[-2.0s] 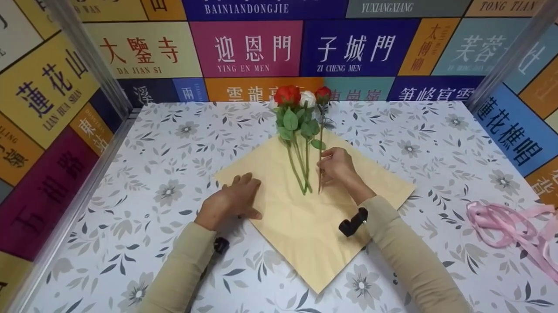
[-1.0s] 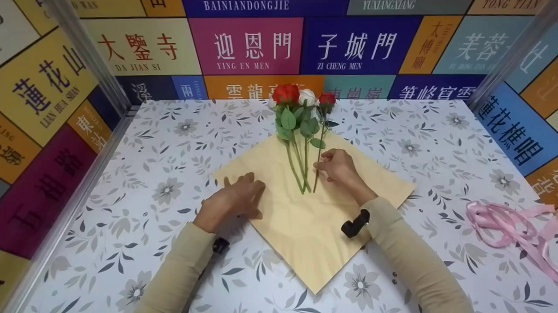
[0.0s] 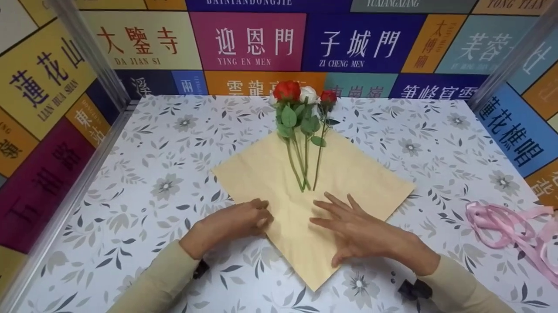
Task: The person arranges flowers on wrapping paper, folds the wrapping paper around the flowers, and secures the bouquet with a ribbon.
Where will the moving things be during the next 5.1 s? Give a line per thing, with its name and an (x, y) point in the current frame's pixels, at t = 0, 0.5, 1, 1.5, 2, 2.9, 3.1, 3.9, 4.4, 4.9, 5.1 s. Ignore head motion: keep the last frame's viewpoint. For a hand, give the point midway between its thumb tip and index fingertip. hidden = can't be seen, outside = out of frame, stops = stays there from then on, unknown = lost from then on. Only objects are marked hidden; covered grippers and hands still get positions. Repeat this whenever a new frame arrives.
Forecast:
tan and green wrapping paper: (312, 198) (312, 198) (312, 198) (311, 188) (310, 178) (310, 171) stops
left hand: (270, 225) (271, 214) (271, 224) (273, 218) (268, 200) (278, 171) (278, 181) (272, 181) (269, 188) (264, 189) (262, 187)
right hand: (326, 237) (337, 245) (346, 247) (347, 220) (353, 218) (354, 168) (350, 169) (321, 179) (323, 179) (283, 180) (270, 180)

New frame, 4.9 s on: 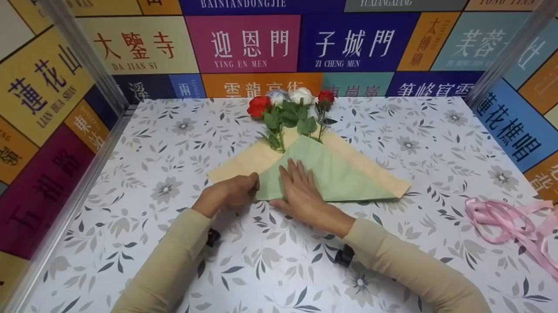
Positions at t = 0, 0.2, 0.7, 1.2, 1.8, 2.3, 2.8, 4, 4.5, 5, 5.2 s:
large bright red rose: (270, 129) (270, 129) (270, 129) (270, 129) (270, 129) (270, 129) (270, 129) (270, 129) (270, 129) (259, 127) (270, 118)
left hand: (263, 190) (261, 188) (257, 190) (256, 191) (253, 194) (253, 194) (254, 194) (232, 177) (237, 177) (240, 182) (242, 187)
right hand: (282, 180) (269, 181) (267, 174) (270, 173) (296, 172) (337, 172) (381, 178) (303, 158) (293, 151) (295, 152) (298, 146)

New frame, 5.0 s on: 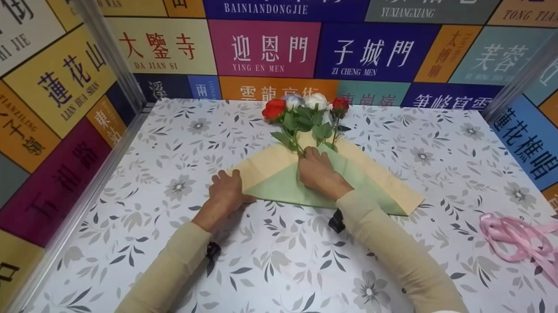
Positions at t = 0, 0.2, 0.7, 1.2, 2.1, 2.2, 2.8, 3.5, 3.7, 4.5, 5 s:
tan and green wrapping paper: (315, 176) (316, 177) (316, 177) (319, 178) (334, 180) (334, 179) (333, 179) (332, 179) (332, 179) (334, 179) (337, 176)
large bright red rose: (286, 131) (295, 123) (290, 134) (291, 133) (290, 133) (290, 133) (290, 130) (299, 123) (304, 116) (313, 121) (314, 121)
left hand: (252, 184) (254, 189) (256, 191) (263, 177) (288, 144) (290, 147) (300, 166) (300, 174) (302, 175) (313, 168) (324, 176)
right hand: (308, 157) (311, 151) (311, 155) (314, 157) (347, 152) (347, 152) (315, 148) (322, 145) (320, 140) (333, 121) (344, 111)

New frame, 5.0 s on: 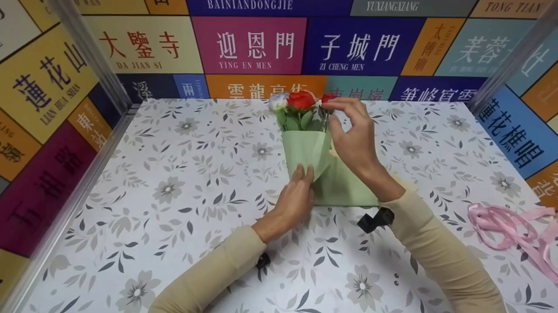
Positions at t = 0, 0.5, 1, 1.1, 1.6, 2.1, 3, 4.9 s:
left hand: (315, 172) (320, 183) (316, 201) (316, 201) (297, 185) (296, 181) (288, 152) unknown
right hand: (331, 107) (318, 157) (327, 176) (325, 171) (307, 180) (303, 183) stops

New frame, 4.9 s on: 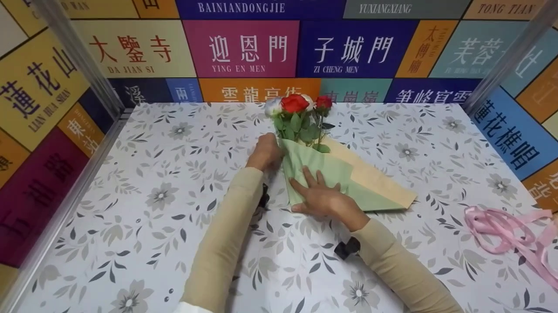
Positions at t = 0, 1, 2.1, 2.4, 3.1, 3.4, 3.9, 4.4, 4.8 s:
right hand: (296, 188) (300, 182) (315, 186) (313, 177) (340, 183) (380, 180) (412, 195) (404, 192) (402, 176)

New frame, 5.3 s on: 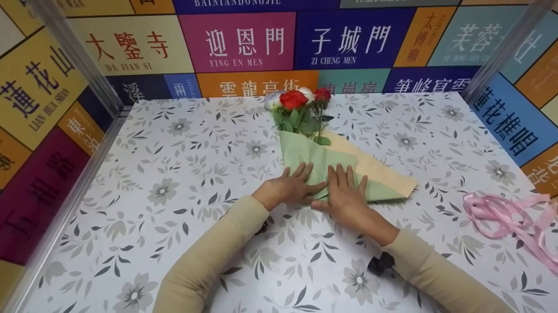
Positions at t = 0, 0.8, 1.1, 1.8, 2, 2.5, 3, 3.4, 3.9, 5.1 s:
tan and green wrapping paper: (326, 170) (326, 171) (327, 172) (327, 170) (328, 170) (329, 166) (320, 162) (312, 160) (307, 156) (298, 163)
left hand: (328, 188) (329, 188) (328, 188) (328, 188) (326, 192) (329, 192) (334, 193) (324, 186) (319, 186) (294, 171)
right hand: (327, 180) (375, 178) (403, 182) (406, 168) (406, 163) (396, 135) (367, 112) (366, 102) (337, 150) (308, 170)

